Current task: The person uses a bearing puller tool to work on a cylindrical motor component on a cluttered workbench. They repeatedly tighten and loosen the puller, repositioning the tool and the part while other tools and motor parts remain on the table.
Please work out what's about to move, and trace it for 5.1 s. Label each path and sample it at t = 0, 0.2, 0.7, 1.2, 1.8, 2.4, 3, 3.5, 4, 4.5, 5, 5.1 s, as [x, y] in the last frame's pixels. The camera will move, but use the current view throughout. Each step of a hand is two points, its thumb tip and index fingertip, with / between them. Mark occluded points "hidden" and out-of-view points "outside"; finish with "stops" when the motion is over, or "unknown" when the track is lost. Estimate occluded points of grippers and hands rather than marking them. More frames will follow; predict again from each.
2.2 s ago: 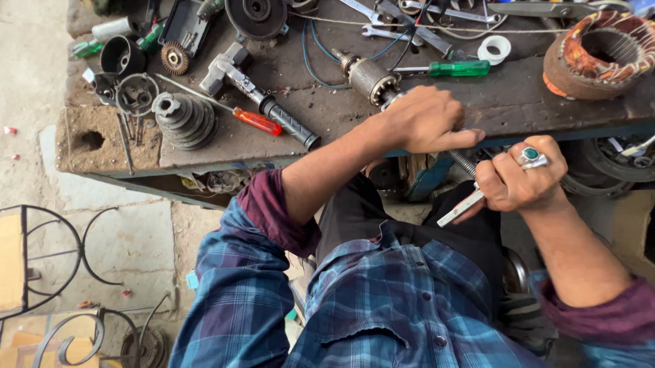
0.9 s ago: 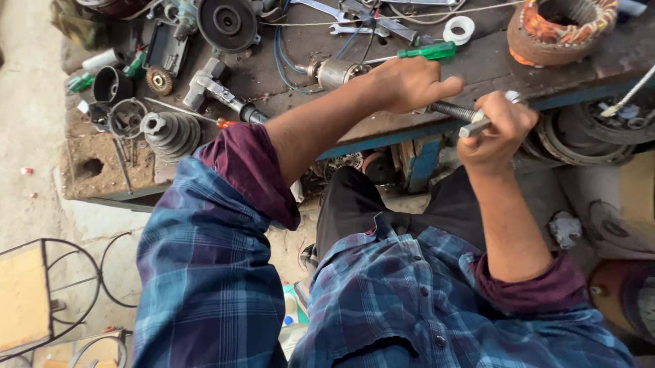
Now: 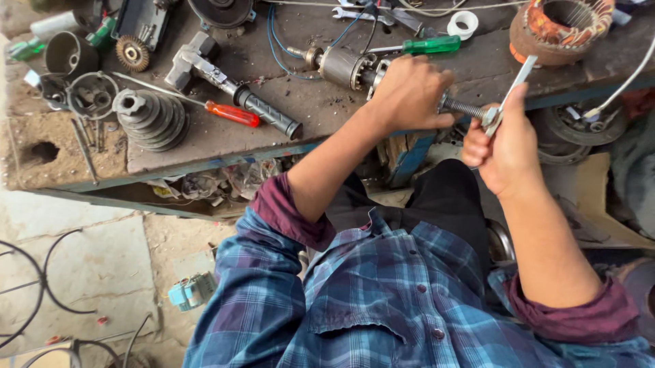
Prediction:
metal bearing puller with T-handle: [452, 105] [449, 118] [424, 113] [435, 98] [460, 52] [444, 115] [413, 121] [443, 101] [437, 117] [425, 126] [419, 131] [421, 122]
cylindrical motor armature with shaft: [343, 67] [345, 64] [333, 57] [336, 49] [343, 31] [340, 65] [330, 55] [335, 56] [336, 55] [333, 62] [328, 75] [324, 67]
left hand: [458, 121]/[437, 89] [438, 126]/[423, 102] [416, 129]/[412, 104] [432, 116]/[416, 88] [466, 71]/[442, 50] [442, 122]/[421, 100] [406, 135]/[397, 105] [440, 112]/[420, 88] [427, 120]/[414, 100] [416, 133]/[408, 107] [415, 140]/[401, 111] [415, 133]/[400, 107]
right hand: [528, 85]/[484, 121] [474, 136]/[517, 95] [427, 166]/[461, 123] [453, 129]/[482, 98] [499, 64]/[505, 83] [498, 123]/[485, 130] [445, 120]/[471, 129] [474, 96]/[478, 117] [479, 135]/[487, 123] [437, 179]/[452, 122] [436, 145]/[458, 137] [446, 150]/[455, 135]

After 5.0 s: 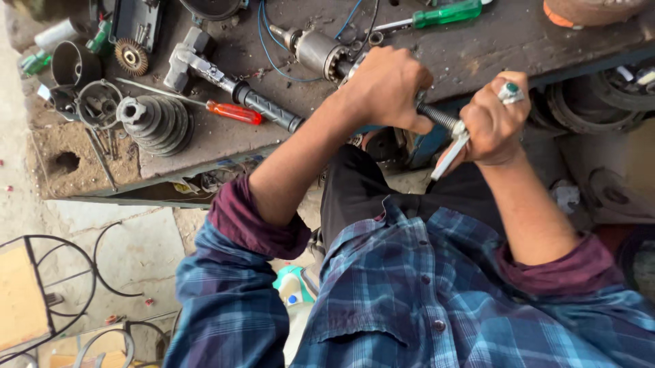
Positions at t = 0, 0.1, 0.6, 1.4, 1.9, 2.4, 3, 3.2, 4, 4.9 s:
metal bearing puller with T-handle: [430, 112] [432, 100] [450, 113] [385, 76] [432, 139] [412, 106] [404, 91] [440, 74] [477, 96] [465, 98]
cylindrical motor armature with shaft: [321, 54] [317, 45] [336, 27] [334, 24] [332, 31] [329, 19] [316, 29] [327, 28] [349, 26] [336, 27]
left hand: [426, 122]/[408, 89] [426, 113]/[407, 84] [441, 118]/[439, 80] [430, 143]/[452, 106] [452, 118]/[421, 87] [449, 81]/[383, 81] [443, 53]/[394, 61] [458, 31]/[421, 43] [479, 56]/[446, 66] [463, 46]/[437, 62]
right hand: [450, 130]/[475, 116] [462, 135]/[472, 114] [505, 110]/[455, 128] [426, 154]/[456, 124] [421, 156]/[453, 133] [426, 146]/[487, 114] [439, 120]/[503, 78] [487, 135]/[529, 73] [515, 132]/[554, 87] [530, 93]/[485, 136]

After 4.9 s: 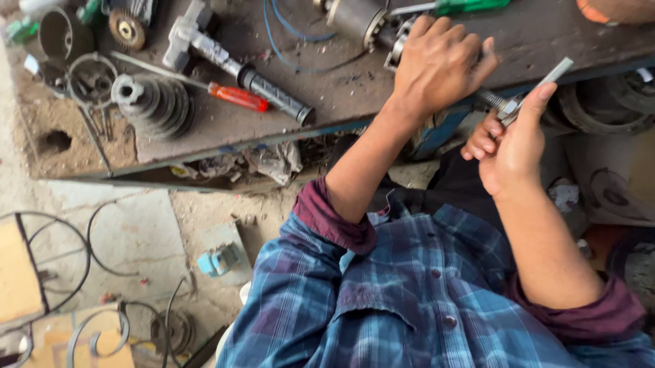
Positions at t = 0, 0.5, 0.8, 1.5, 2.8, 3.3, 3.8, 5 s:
metal bearing puller with T-handle: [489, 98] [481, 107] [471, 96] [487, 101] [492, 115] [475, 131] [467, 143] [452, 91]
cylindrical motor armature with shaft: [357, 17] [363, 18] [358, 12] [359, 17] [352, 31] [363, 22] [361, 30] [374, 14]
left hand: [493, 43]/[462, 59] [504, 61]/[475, 60] [498, 37]/[452, 59] [507, 49]/[466, 60] [499, 73]/[462, 76] [488, 88]/[456, 93] [480, 100]/[450, 101] [440, 130]/[447, 133]
right hand: [559, 95]/[506, 138] [472, 162]/[515, 106] [476, 152]/[526, 104] [475, 150]/[526, 105] [479, 166]/[543, 115] [517, 126]/[477, 158] [500, 157]/[517, 132] [512, 126]/[483, 157]

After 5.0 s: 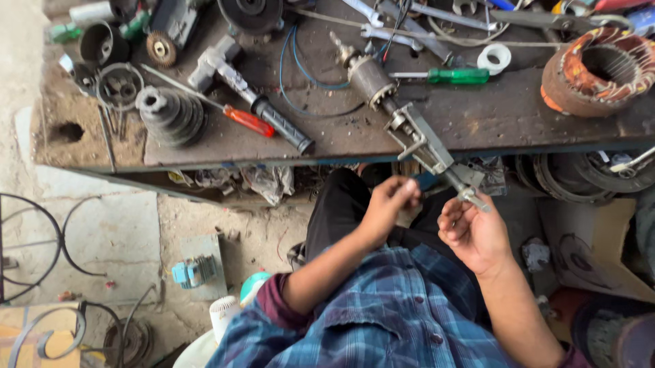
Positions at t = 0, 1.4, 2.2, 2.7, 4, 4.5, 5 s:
metal bearing puller with T-handle: [430, 151] [410, 165] [424, 164] [422, 161] [429, 159] [431, 162] [440, 159]
cylindrical motor armature with shaft: [372, 80] [371, 89] [381, 84] [379, 85] [379, 80] [385, 84] [389, 77]
left hand: [416, 183]/[422, 186] [390, 158]/[412, 161] [401, 151]/[436, 158] [401, 151]/[432, 155] [405, 148]/[442, 152] [412, 150]/[447, 150] [420, 146]/[451, 147]
right hand: [476, 189]/[451, 211] [435, 219]/[431, 224] [461, 225]/[427, 244] [444, 220]/[453, 223] [446, 220]/[506, 200] [471, 219]/[457, 214] [484, 204]/[445, 211]

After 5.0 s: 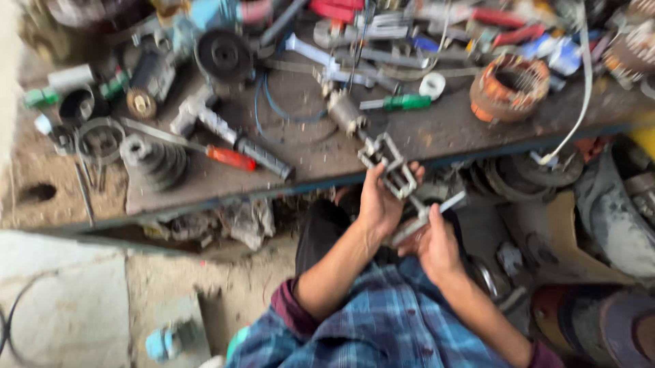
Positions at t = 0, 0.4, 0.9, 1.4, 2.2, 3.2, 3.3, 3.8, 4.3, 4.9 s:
right hand: [440, 206]/[410, 219] [429, 229]/[448, 209] [412, 220]/[436, 223] [425, 234]/[446, 213] [415, 235]/[456, 208] [414, 236]/[432, 227] [411, 234]/[426, 236] [439, 219]/[404, 247] [421, 218]/[415, 231] [401, 243]/[444, 212]

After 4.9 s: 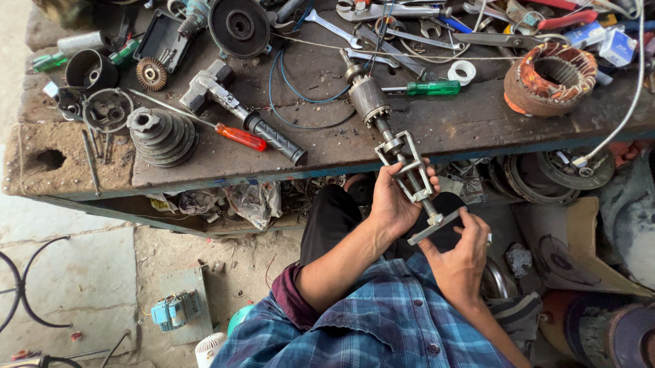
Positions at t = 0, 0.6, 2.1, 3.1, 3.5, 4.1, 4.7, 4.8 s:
right hand: [415, 239]/[465, 211] [459, 217]/[419, 236] [428, 233]/[437, 241] [456, 224]/[458, 216] [458, 209]/[417, 231] [424, 227]/[448, 205] [448, 207]/[428, 218] [448, 208]/[430, 221]

